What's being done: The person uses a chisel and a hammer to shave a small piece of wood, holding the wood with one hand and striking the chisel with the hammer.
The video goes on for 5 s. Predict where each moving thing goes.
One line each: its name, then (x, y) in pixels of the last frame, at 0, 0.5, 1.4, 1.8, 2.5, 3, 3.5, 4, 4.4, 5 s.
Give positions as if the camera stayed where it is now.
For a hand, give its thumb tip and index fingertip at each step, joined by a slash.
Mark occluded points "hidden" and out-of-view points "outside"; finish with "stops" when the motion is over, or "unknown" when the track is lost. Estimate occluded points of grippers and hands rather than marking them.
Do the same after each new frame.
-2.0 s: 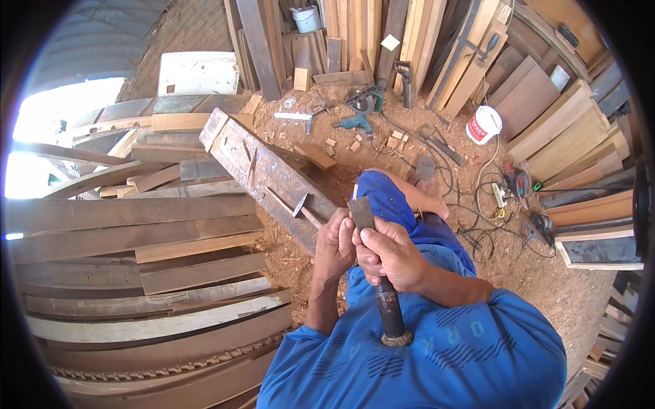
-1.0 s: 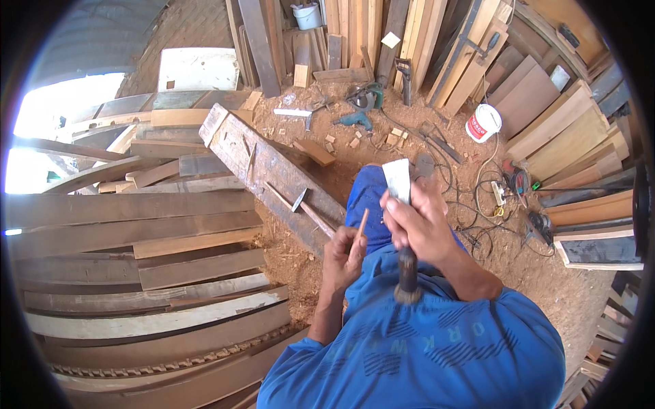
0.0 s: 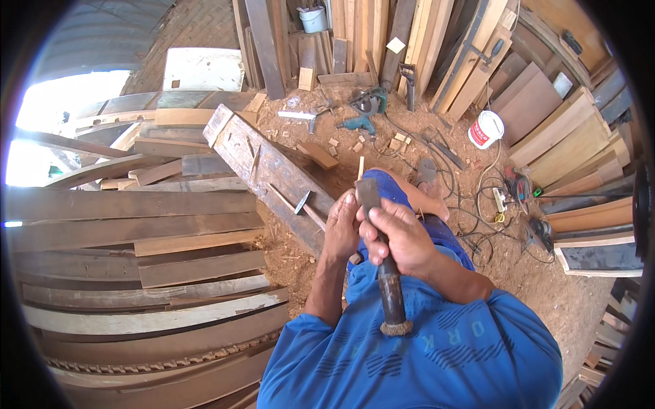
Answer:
wide chisel with dark handle: (383, 258) (395, 263) (378, 273) (390, 269) (386, 273) (400, 243) (381, 258) (380, 277) (392, 267) (384, 230)
thin pointed wooden peg: (360, 176) (358, 179) (354, 184) (370, 207) (366, 193) (348, 213) (343, 191) (348, 192) (369, 237) (354, 224)
left hand: (349, 191)/(366, 202) (366, 227)/(373, 245) (345, 203)/(358, 209) (361, 223)/(372, 224) (352, 211)/(364, 222) (346, 229)/(358, 233) (340, 207)/(356, 211) (346, 217)/(351, 215) (363, 250)/(373, 251) (341, 227)/(360, 239)
right hand: (374, 208)/(363, 215) (393, 220)/(384, 230) (360, 225)/(355, 234) (380, 227)/(374, 239) (368, 231)/(365, 241) (399, 194)/(390, 201) (368, 210)/(360, 216) (359, 235)/(354, 245) (388, 235)/(379, 244) (366, 196)/(358, 202)

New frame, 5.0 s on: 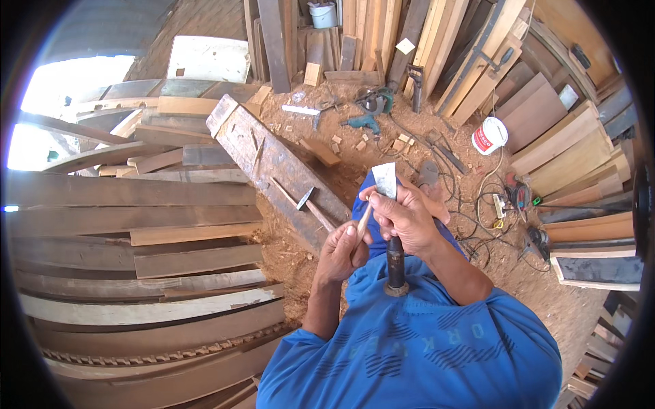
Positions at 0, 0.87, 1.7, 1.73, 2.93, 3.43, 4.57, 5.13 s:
wide chisel with dark handle: (392, 231) (360, 257) (383, 248) (381, 249) (379, 225) (361, 222) (339, 190) (305, 202)
thin pointed wooden peg: (363, 223) (320, 185) (288, 197) (284, 196) (264, 168) stops
narrow flat wooden stick: (285, 191) (285, 191) (285, 191) (285, 191) (271, 214) (306, 211) (310, 229) (301, 252)
left hand: (347, 225)/(365, 238) (319, 201)/(332, 201) (295, 203)/(295, 204) (291, 200)/(290, 202) (276, 211)/(278, 213) (323, 211)/(321, 207) (323, 232)/(321, 234) (322, 235)/(286, 219)
right hand: (376, 196)/(367, 201) (343, 211)/(338, 219) (376, 225)/(367, 224) (375, 229)/(366, 227) (370, 202)/(365, 206) (345, 208)/(348, 212) (354, 207)/(339, 200) (315, 216)/(316, 210)

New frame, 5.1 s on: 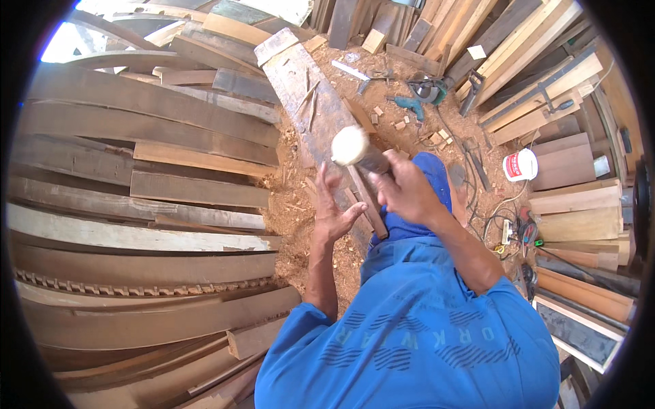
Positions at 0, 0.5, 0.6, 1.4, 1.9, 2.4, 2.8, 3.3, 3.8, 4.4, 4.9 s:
wide chisel with dark handle: (368, 158) (321, 170) (325, 175) (327, 179) (329, 181) (324, 182) (331, 189) (325, 186) (320, 189) (326, 197) (325, 197)
hammer with wooden handle: (365, 195) (365, 195) (365, 195) (359, 185) (376, 156) (407, 123) (416, 121) (399, 125) (419, 116) (421, 126) (417, 128)
left hand: (364, 200)/(331, 170) (337, 158)/(331, 155) (343, 161)/(337, 161) (347, 165)/(339, 166) (347, 168)/(340, 170) (341, 167)/(335, 170) (350, 174)/(340, 174) (343, 172)/(338, 174) (338, 172)/(332, 175) (345, 183)/(338, 182) (343, 179)/(339, 183)
right hand: (376, 177)/(376, 171) (395, 187)/(393, 179) (396, 189)/(394, 181) (369, 215)/(376, 200) (390, 201)/(393, 194) (416, 189)/(414, 182) (425, 189)/(431, 176) (414, 195)/(422, 161) (425, 188)/(426, 159) (428, 198)/(423, 168) (427, 207)/(422, 173)

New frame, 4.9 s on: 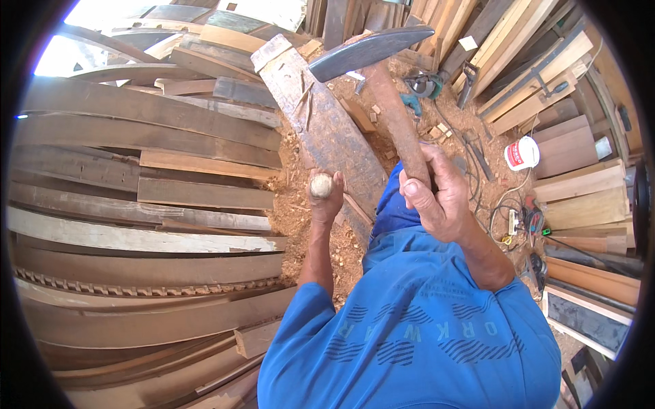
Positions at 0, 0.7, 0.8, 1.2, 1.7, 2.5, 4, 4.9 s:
wide chisel with dark handle: (322, 191) (328, 189) (327, 187) (321, 186) (320, 186) (340, 199) (307, 184) (316, 180)
hammer with wooden handle: (395, 112) (403, 113) (404, 112) (405, 111) (403, 110) (372, 176) (379, 186) (379, 186)
narrow flat wooden stick: (357, 209) (357, 209) (357, 209) (357, 209) (357, 209) (357, 209) (346, 197) (350, 196)
left hand: (338, 173)/(335, 177) (346, 173)/(339, 173) (344, 172)/(337, 172) (339, 169)/(332, 170) (336, 170)/(330, 173) (350, 198)/(338, 197) (323, 164)/(318, 166) (332, 159)/(328, 163)
right hand: (409, 185)/(404, 155) (415, 179)/(410, 153) (416, 178)/(410, 151) (417, 178)/(411, 152) (416, 179)/(411, 152) (389, 199)/(384, 177) (369, 210)/(369, 208) (370, 210)/(368, 210)

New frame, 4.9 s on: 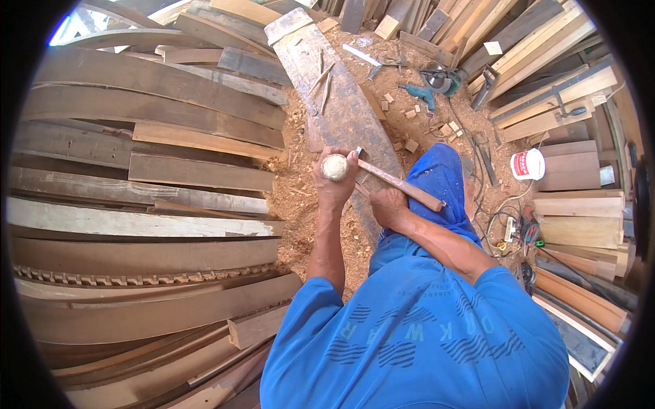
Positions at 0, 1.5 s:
wide chisel with dark handle: (335, 173) (334, 204)
narrow flat wooden stick: (362, 190) (351, 207)
left hand: (355, 153)/(350, 156) (354, 207)/(351, 201)
right hand: (380, 206)/(379, 206) (356, 174)/(352, 157)

